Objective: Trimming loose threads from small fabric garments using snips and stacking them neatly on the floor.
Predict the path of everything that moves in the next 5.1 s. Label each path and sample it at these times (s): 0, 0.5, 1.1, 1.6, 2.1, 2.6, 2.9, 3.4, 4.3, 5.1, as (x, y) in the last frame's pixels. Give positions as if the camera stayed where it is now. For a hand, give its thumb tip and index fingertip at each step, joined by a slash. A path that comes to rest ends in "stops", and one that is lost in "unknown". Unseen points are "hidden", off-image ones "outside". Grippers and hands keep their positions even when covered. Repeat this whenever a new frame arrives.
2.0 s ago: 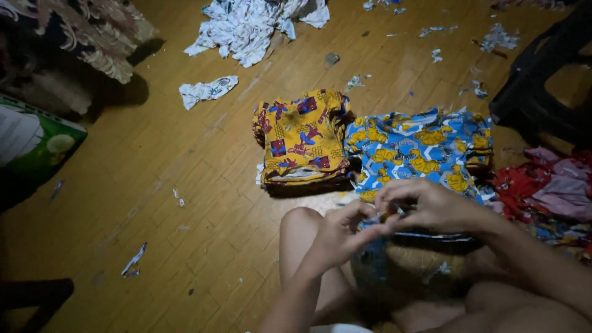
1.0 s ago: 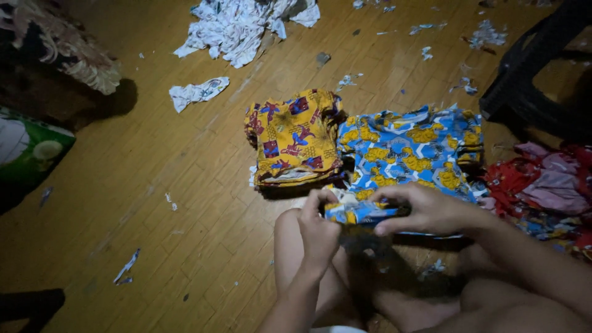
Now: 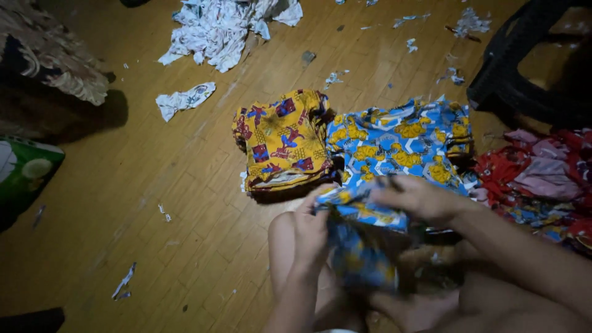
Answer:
blue shirt with yellow cartoon print: (363, 236) (366, 246) (348, 221) (349, 219) (351, 221) (359, 239) (356, 231) (350, 216) (344, 219) (360, 215)
black thread snips with green handle: (392, 184) (378, 179) (380, 177) (379, 185) (391, 183) (400, 169) (389, 189) (387, 195) (391, 159) (395, 179)
left hand: (338, 205)/(339, 192) (346, 207)/(354, 223) (341, 206)/(332, 180) (348, 214)/(340, 186) (349, 215)/(347, 198) (308, 245)/(311, 247) (337, 216)/(341, 212) (328, 197)/(315, 198) (332, 191)/(334, 181) (372, 214)/(373, 215)
right hand: (375, 196)/(380, 204) (365, 184)/(365, 185) (380, 189)/(371, 167) (377, 193)/(367, 178) (376, 194)/(372, 178) (386, 189)/(381, 157) (371, 206)/(366, 205) (368, 220)/(368, 215) (380, 176)/(379, 149) (377, 192)/(365, 174)

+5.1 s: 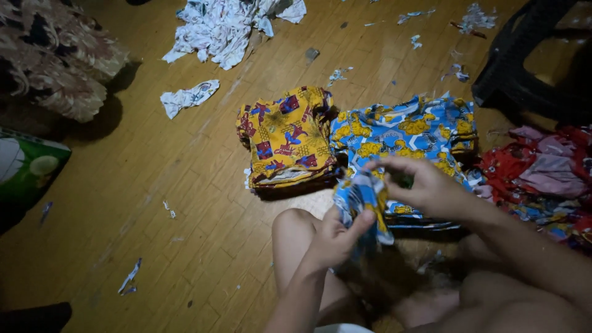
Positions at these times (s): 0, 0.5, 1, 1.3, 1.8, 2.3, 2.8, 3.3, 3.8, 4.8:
blue shirt with yellow cartoon print: (364, 213) (353, 216) (361, 225) (368, 216) (351, 217) (332, 204) (334, 203) (329, 213) (305, 230) (302, 238)
black thread snips with green handle: (400, 178) (402, 176) (405, 175) (406, 174) (387, 168) (372, 191) (374, 193) (363, 197) (328, 155) (338, 223)
left hand: (376, 212)/(377, 213) (336, 190)/(346, 214) (344, 196)/(354, 212) (365, 212)/(367, 214) (349, 192)/(342, 188) (346, 201)/(341, 192) (346, 205)/(342, 194) (353, 215)/(341, 212) (262, 224)/(248, 205) (318, 271)/(318, 268)
right hand: (382, 190)/(370, 172) (410, 156)/(401, 155) (391, 244)/(361, 207) (383, 185)/(374, 176) (379, 181)/(378, 153) (372, 205)/(365, 185) (374, 206)/(367, 191) (361, 213)/(351, 187) (325, 173)/(324, 163) (337, 240)/(333, 234)

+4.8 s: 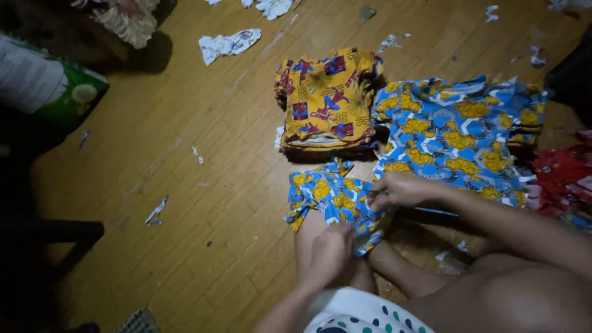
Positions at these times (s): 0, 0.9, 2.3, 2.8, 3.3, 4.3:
blue shirt with yellow cartoon print: (338, 202) (382, 136) (458, 174) (564, 155) outside (489, 156)
black thread snips with green handle: (379, 193) (483, 68) outside hidden hidden hidden
left hand: (348, 237)/(348, 234) (303, 116)/(311, 113) (391, 165)/(372, 160) (366, 113)/(354, 110) (426, 12)/outside (448, 131)/(456, 104)
right hand: (375, 211)/(371, 204) (449, 92)/(451, 92) (571, 102)/(571, 74) unknown

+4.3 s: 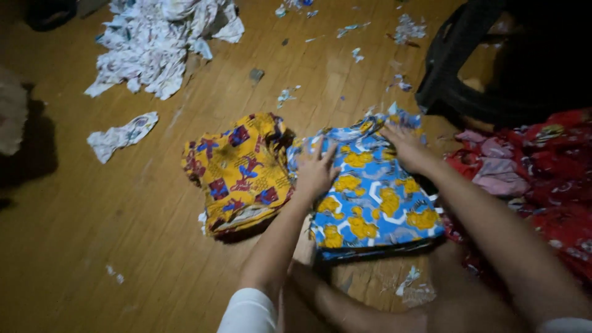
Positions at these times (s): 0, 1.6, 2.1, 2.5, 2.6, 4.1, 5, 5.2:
blue shirt with yellow cartoon print: (370, 190) (312, 259) stops
blue shirt with yellow cartoon print: hidden hidden (348, 234) (319, 288) (315, 281) (306, 263) (335, 288) (320, 261)
black thread snips with green handle: hidden hidden hidden (331, 247) (327, 234) (356, 280) (345, 240) (341, 229)
left hand: (340, 171)/(336, 148) (377, 236)/(380, 225) (335, 278)/(332, 255) (303, 286)/(299, 272) (296, 277)/(289, 263) (285, 243)/(282, 226) (300, 265)/(287, 249) (284, 253)/(282, 239)

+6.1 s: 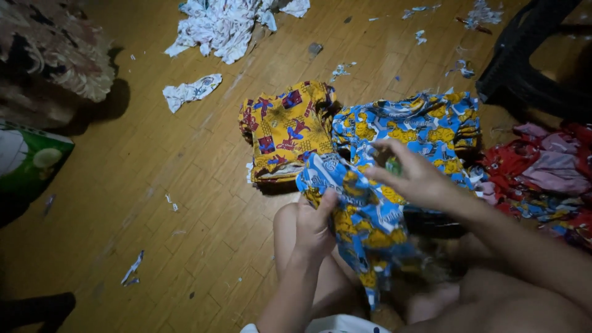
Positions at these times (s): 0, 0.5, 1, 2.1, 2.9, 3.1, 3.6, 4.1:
blue shirt with yellow cartoon print: (359, 215) (323, 194) (330, 197) (352, 217) (352, 208) (347, 211) (335, 211) (339, 211)
black thread snips with green handle: (388, 163) (380, 182) (382, 183) (393, 194) (394, 171) (375, 182) (373, 181) (378, 181)
left hand: (336, 191)/(336, 174) (349, 191)/(324, 183) (349, 198)/(324, 183) (323, 215)/(326, 197) (331, 211)/(329, 213) (327, 186)/(332, 190) (325, 183)/(329, 179) (337, 190)/(339, 184)
right hand: (370, 173)/(374, 150) (365, 195)/(360, 170) (367, 190)/(360, 178) (375, 219)/(364, 204) (381, 191)/(379, 198) (368, 192)/(361, 182) (370, 191)/(360, 165) (371, 190)/(366, 176)

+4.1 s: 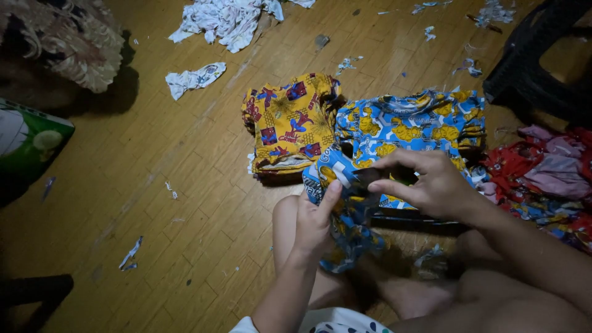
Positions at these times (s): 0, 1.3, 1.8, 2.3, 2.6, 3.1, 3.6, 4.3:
blue shirt with yellow cartoon print: (342, 203) (338, 204) (340, 204) (325, 216) (288, 223) (293, 232) (282, 182) (342, 155)
black thread snips with green handle: (384, 175) (386, 169) (383, 175) (384, 157) (343, 155) (329, 239) (349, 120) (409, 107)
left hand: (341, 183)/(343, 176) (344, 184)/(348, 177) (340, 186)/(343, 176) (318, 230)/(306, 232) (260, 210)/(250, 197) (273, 274)/(266, 269) (215, 200)/(203, 196) (298, 95)/(307, 66)
right hand: (376, 184)/(372, 170) (379, 178)/(375, 164) (377, 180)/(373, 169) (366, 167)/(371, 166) (327, 172)/(334, 168) (335, 255)/(328, 236) (338, 133)/(343, 132) (372, 127)/(376, 119)

